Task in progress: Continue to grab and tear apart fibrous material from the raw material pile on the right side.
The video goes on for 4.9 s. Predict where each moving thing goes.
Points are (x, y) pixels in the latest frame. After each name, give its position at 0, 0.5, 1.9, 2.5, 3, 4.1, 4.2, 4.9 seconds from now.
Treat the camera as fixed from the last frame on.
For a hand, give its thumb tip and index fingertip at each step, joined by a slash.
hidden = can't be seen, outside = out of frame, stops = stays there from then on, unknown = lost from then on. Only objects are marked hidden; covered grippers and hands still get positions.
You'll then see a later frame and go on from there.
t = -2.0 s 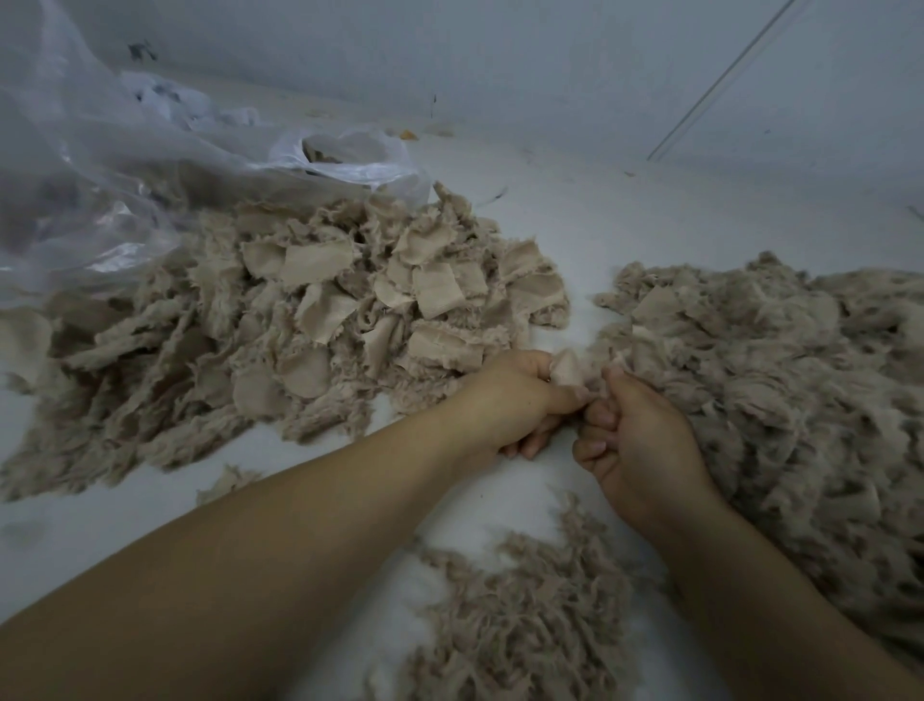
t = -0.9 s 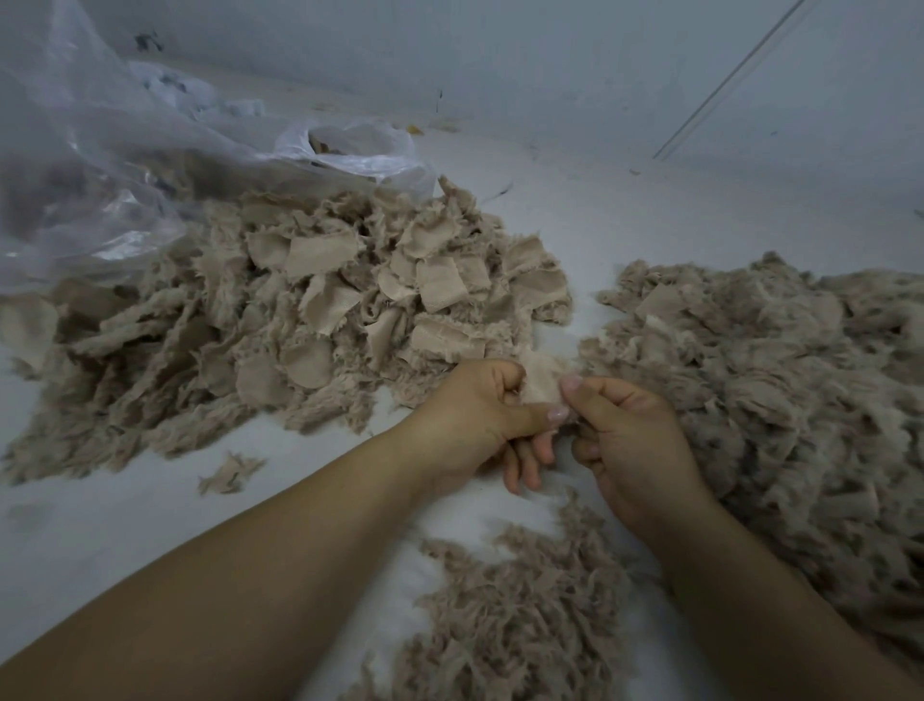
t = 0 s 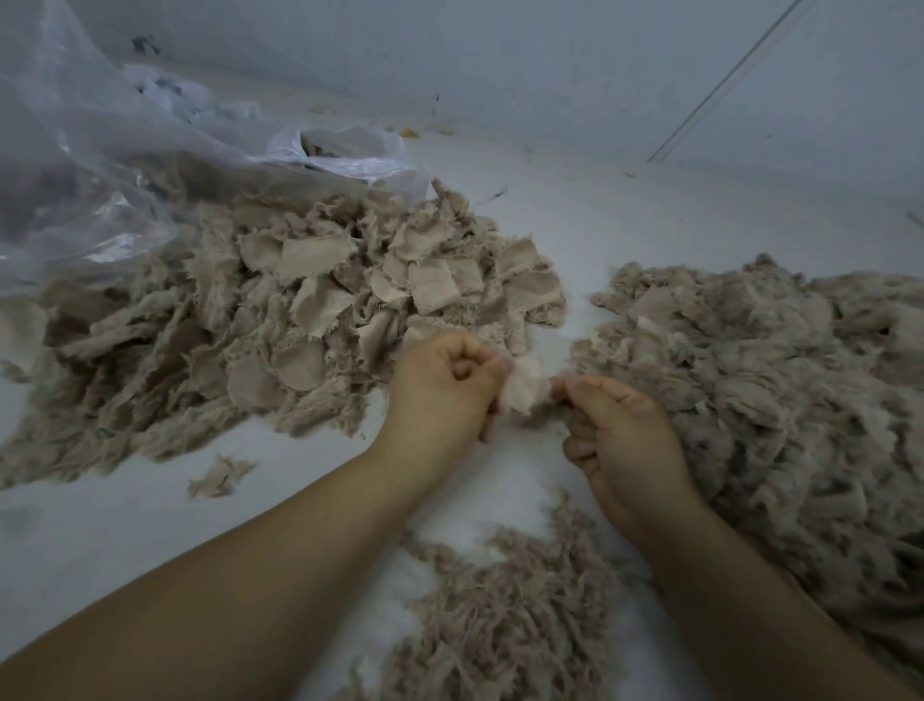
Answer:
beige fibrous scrap: (524, 386) (439, 370) hidden hidden hidden hidden hidden hidden
beige fibrous scrap: hidden (576, 381) (544, 401) (525, 412) (534, 409) (522, 381) (489, 354) (442, 345)
left hand: (495, 355)/(491, 372) (552, 378)/(544, 376) (527, 397)/(519, 401) (519, 352)/(516, 416) (508, 382)/(491, 402) (490, 352)/(470, 381) (472, 333)/(452, 356) (575, 356)/(572, 374)
right hand: (565, 378)/(552, 389) (596, 373)/(590, 343) (551, 380)/(551, 402) (538, 379)/(529, 408) (553, 374)/(547, 410) (572, 363)/(554, 397) (580, 365)/(559, 396) (595, 370)/(588, 356)

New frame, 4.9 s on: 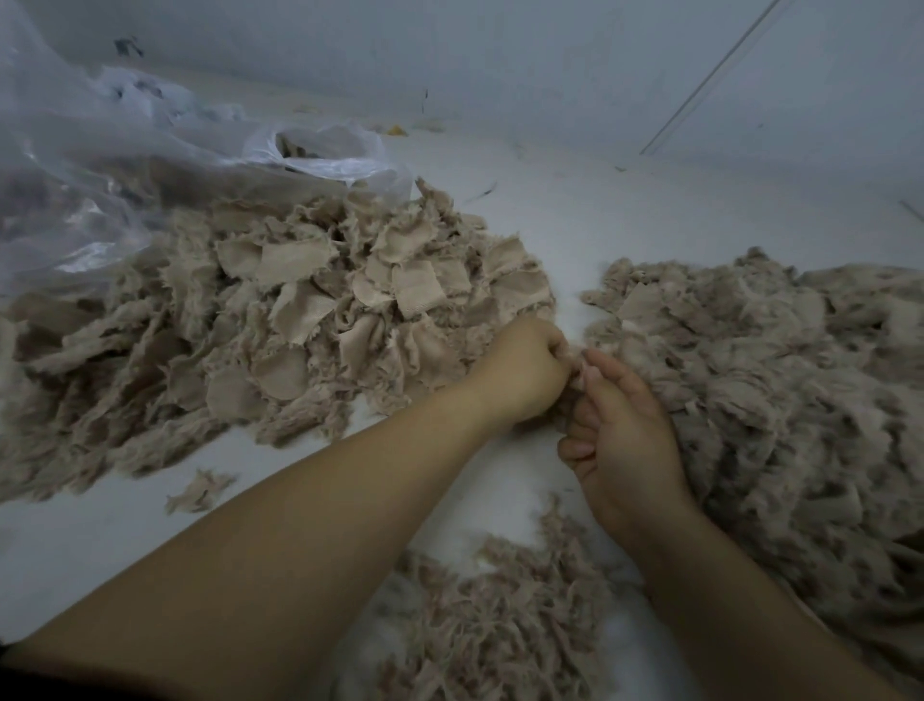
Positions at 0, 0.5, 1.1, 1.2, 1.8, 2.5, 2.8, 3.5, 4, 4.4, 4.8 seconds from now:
beige fibrous scrap: (575, 367) (566, 383) (525, 397) (523, 389) (507, 389) (515, 402) (540, 386) (541, 389) (554, 381) (546, 377) (519, 377)
left hand: (564, 357)/(562, 375) (538, 383)/(533, 408) (491, 393)/(479, 427) (488, 390)/(469, 422) (487, 369)/(481, 397) (505, 358)/(499, 402) (493, 350)/(485, 406) (561, 453)/(506, 459) (509, 409)/(489, 447) (538, 483)/(524, 495) (540, 401)/(495, 442)
right hand: (584, 371)/(577, 357) (593, 368)/(591, 383) (572, 369)/(574, 358) (576, 371)/(583, 366) (505, 418)/(505, 387) (524, 383)/(518, 418) (544, 374)/(549, 416) (542, 374)/(540, 426) (565, 362)/(552, 388) (561, 364)/(577, 412) (535, 383)/(531, 427)

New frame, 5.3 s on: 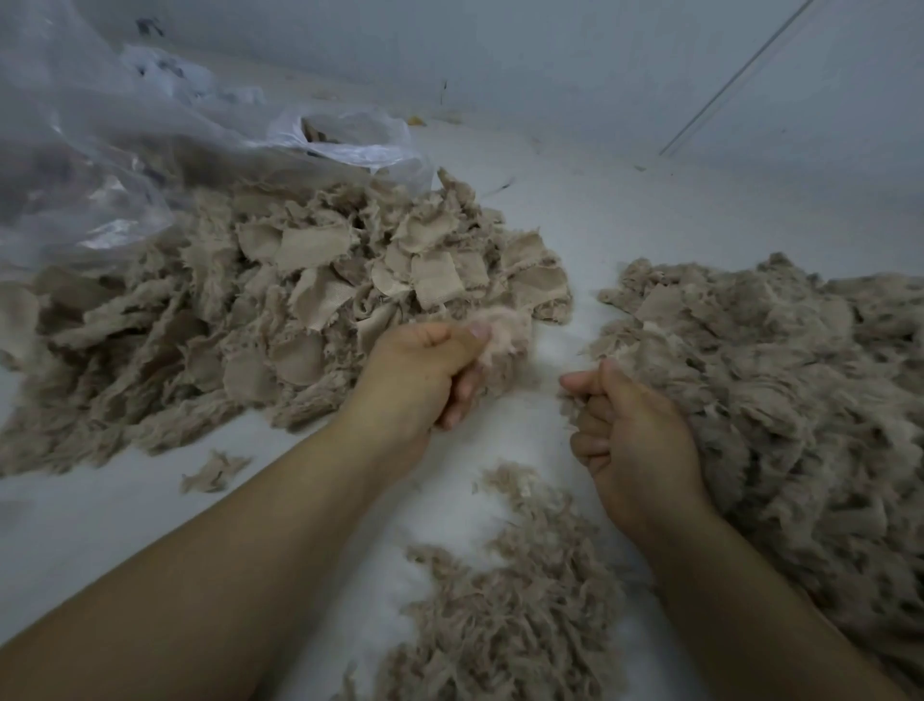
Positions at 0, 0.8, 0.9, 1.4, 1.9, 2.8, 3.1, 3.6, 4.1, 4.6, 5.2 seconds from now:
beige fibrous scrap: (500, 341) (433, 338) (433, 338) (433, 338) hidden hidden hidden hidden hidden hidden hidden
beige fibrous scrap: hidden (587, 385) (596, 380) (564, 418) (532, 381) (527, 399) (529, 396) (550, 390) (552, 397) (546, 375) (423, 268)
left hand: (485, 328)/(478, 364) (561, 399)/(563, 370) (574, 391)/(579, 378) (535, 413)/(524, 430) (508, 353)/(513, 385) (524, 356)/(510, 384) (492, 328)/(489, 379) (564, 422)/(507, 418) (534, 484)/(526, 457) (487, 341)/(485, 349) (506, 328)/(492, 323)
right hand: (602, 356)/(564, 384) (621, 370)/(606, 348) (622, 369)/(601, 351) (618, 367)/(627, 393) (593, 374)/(596, 386) (542, 393)/(527, 405) (563, 377)/(541, 394) (575, 372)/(561, 401) (572, 377)/(557, 409) (569, 368)/(558, 408) (632, 363)/(610, 391)

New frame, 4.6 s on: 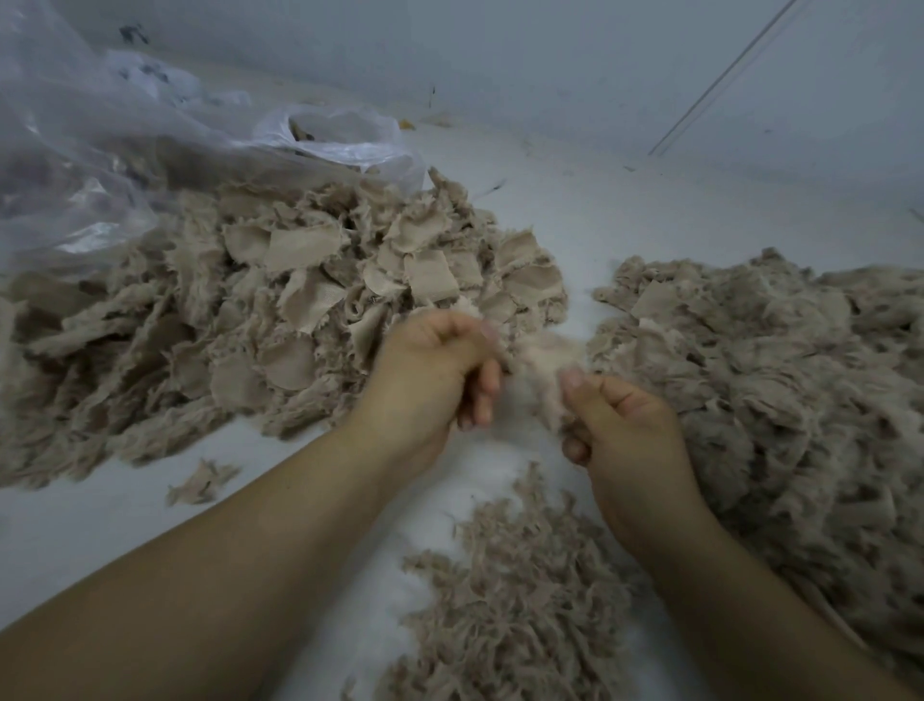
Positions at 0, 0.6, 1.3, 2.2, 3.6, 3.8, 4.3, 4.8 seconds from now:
beige fibrous scrap: (546, 373) (417, 267) (425, 280) stops
beige fibrous scrap: hidden (559, 404) (557, 408) (552, 375) (552, 423) (561, 408) stops
left hand: (484, 340)/(482, 349) (503, 327)/(488, 322) (548, 388)/(549, 391) (518, 370)/(531, 360) (530, 387)/(530, 399) (507, 404)/(514, 414) (531, 386)/(518, 409) (537, 363)/(494, 405)
right hand: (568, 366)/(558, 407) (632, 360)/(611, 388) (611, 366)/(583, 358) (588, 344)/(570, 379) (551, 378)/(540, 406) (579, 364)/(569, 397) (576, 361)/(568, 407) (580, 362)/(555, 402)

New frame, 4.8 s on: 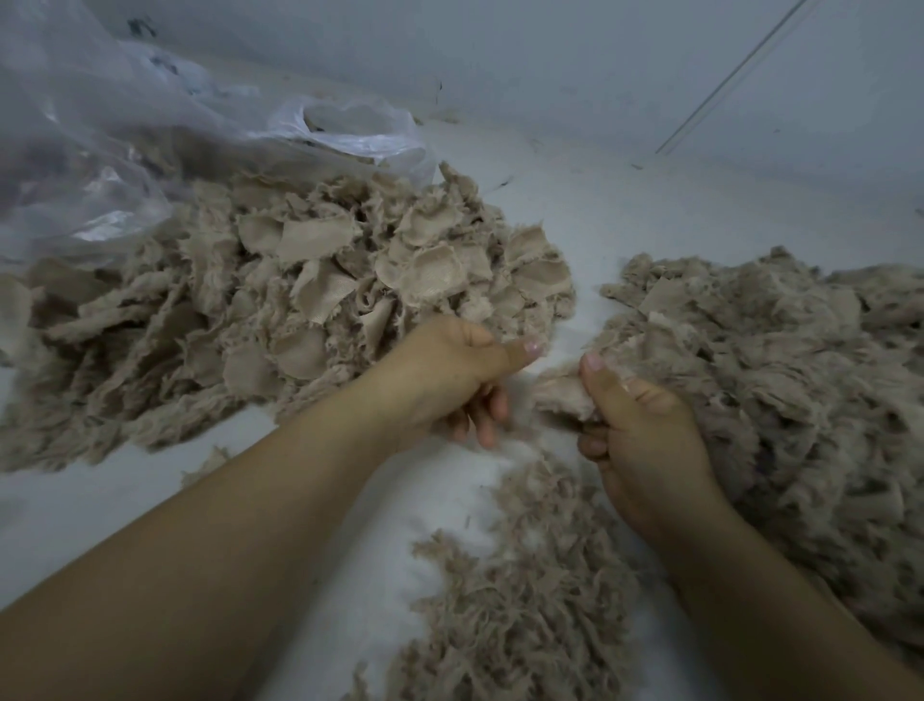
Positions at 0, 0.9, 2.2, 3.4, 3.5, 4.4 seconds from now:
beige fibrous scrap: (566, 395) (484, 287) (435, 284) stops
beige fibrous scrap: hidden (569, 399) (542, 366) (546, 390) (561, 383) (497, 367)
left hand: (548, 355)/(504, 396) (459, 293)/(464, 299) (501, 347)/(510, 367) (503, 327)/(514, 337) (497, 335)/(509, 349) (473, 358)/(479, 362)
right hand: (591, 355)/(564, 394) (595, 370)/(594, 385) (614, 365)/(602, 361) (567, 370)/(556, 390) (578, 364)/(564, 385) (614, 359)/(600, 377)

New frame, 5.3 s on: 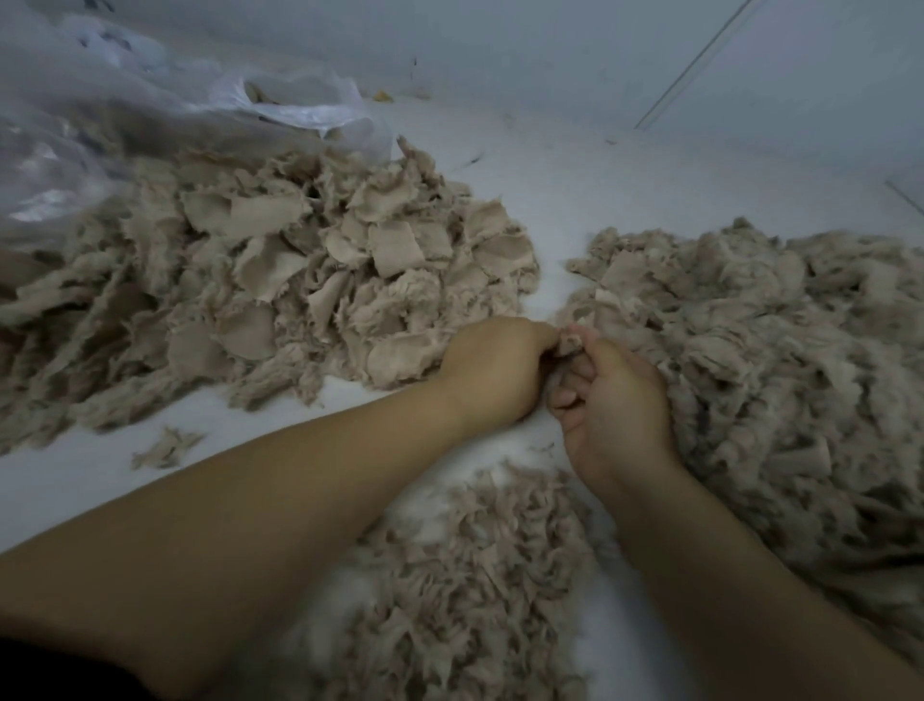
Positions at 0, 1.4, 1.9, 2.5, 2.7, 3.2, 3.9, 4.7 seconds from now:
beige fibrous scrap: (569, 344) (504, 362) (502, 379) (528, 355) (526, 356) (503, 372) (495, 354) (446, 260)
left hand: (544, 351)/(543, 364) (498, 329)/(495, 355) (513, 333)/(514, 342) (534, 479)/(529, 464) (518, 477)/(505, 479) (510, 322)/(508, 382) (477, 318)/(489, 369) (537, 410)/(547, 398)
right hand: (584, 333)/(567, 329) (530, 322)/(518, 351) (520, 345)/(509, 362) (556, 328)/(546, 352) (555, 327)/(553, 351) (502, 353)/(490, 369) (503, 348)/(504, 378) (586, 330)/(590, 359)

